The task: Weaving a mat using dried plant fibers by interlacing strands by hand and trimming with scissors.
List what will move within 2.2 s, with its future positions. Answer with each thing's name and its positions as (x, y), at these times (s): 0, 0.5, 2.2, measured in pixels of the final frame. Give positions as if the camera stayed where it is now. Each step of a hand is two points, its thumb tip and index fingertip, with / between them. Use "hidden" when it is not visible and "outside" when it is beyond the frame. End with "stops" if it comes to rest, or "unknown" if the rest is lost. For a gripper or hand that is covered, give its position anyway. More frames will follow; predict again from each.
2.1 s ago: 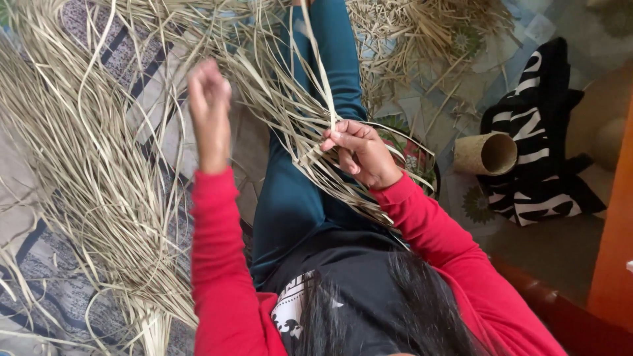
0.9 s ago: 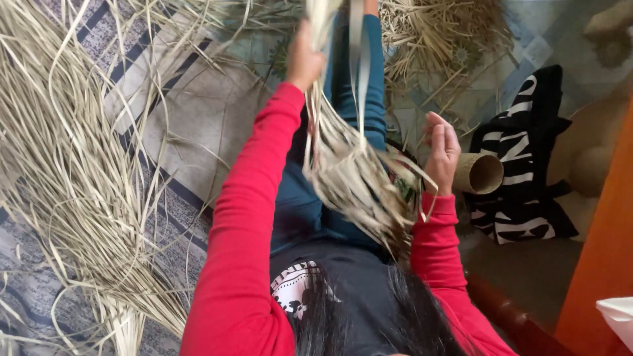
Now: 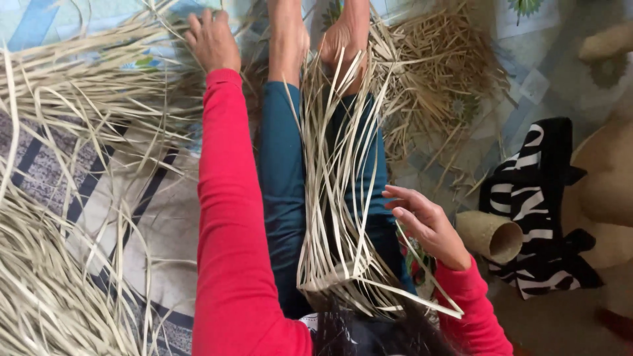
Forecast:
long dried fiber strip: hidden (333, 156) (382, 215)
left hand: (224, 24)/(223, 20) (294, 143)/(291, 140) (315, 182)/(322, 207)
right hand: (395, 211)/(385, 190) (372, 214)/(371, 172) (415, 249)/(377, 265)

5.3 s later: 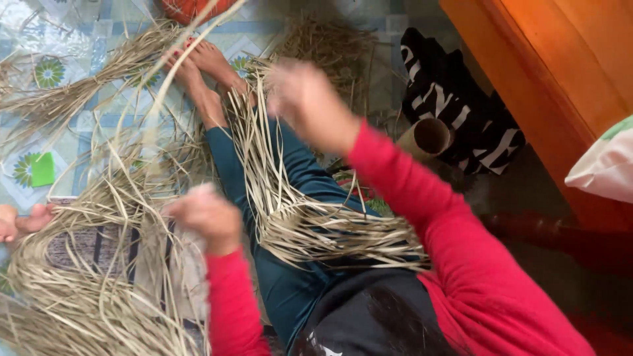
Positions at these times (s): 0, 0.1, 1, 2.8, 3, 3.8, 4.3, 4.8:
long dried fiber strip: (163, 84) (219, 161) (257, 259) (305, 174) (297, 178) (276, 222) (279, 250) (291, 256)
left hand: (172, 217)/(170, 218) (258, 193)/(258, 185) (260, 272)/(259, 266) unknown
right hand: (272, 98)/(267, 70) (272, 183)/(245, 173) (259, 238)/(250, 235) (357, 64)/(342, 76) (347, 60)/(335, 76) (289, 222)/(275, 221) (291, 249)/(287, 243) (309, 249)/(303, 240)

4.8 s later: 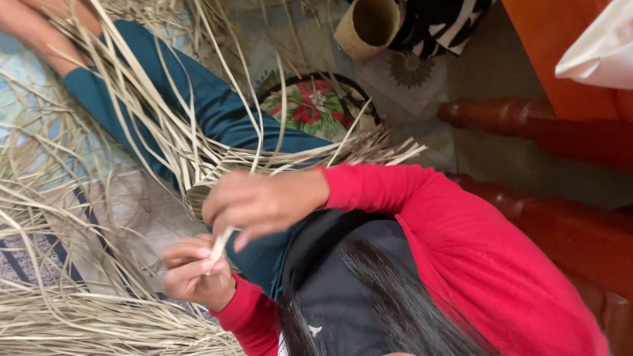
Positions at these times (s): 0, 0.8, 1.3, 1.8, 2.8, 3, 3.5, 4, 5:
black-handled scissors: hidden hidden (328, 98) (273, 205) (270, 215) (274, 205) (272, 179) (356, 92) (290, 160)
long dried fiber strip: (222, 243) (207, 195) (179, 181) (184, 189) (183, 207) (189, 199) (227, 186) (168, 215) (244, 243)
left hand: (216, 259)/(209, 267) (208, 198)/(190, 185) (183, 194)/(177, 185) (179, 195)/(179, 186) (168, 205)/(174, 191) (178, 199)/(186, 185) (235, 191)/(238, 179) (168, 217)/(154, 214) (250, 239)/(256, 246)
right hand: (239, 234)/(229, 223) (365, 109)/(378, 100) (341, 147)/(325, 112) (333, 238)/(278, 208) (324, 246)/(280, 222) (329, 232)/(279, 208) (317, 199)/(283, 187) (361, 103)/(354, 85) (263, 253)/(238, 240)

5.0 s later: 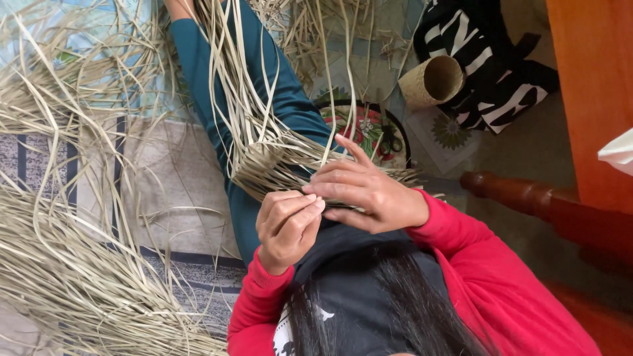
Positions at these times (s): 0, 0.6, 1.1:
long dried fiber strip: (315, 196) (301, 176) (196, 190)
left hand: (319, 194)/(325, 202) (278, 213)/(274, 234) (122, 277)/(98, 283)
right hand: (330, 210)/(309, 191) (342, 124)/(334, 131) (274, 119)/(267, 123)

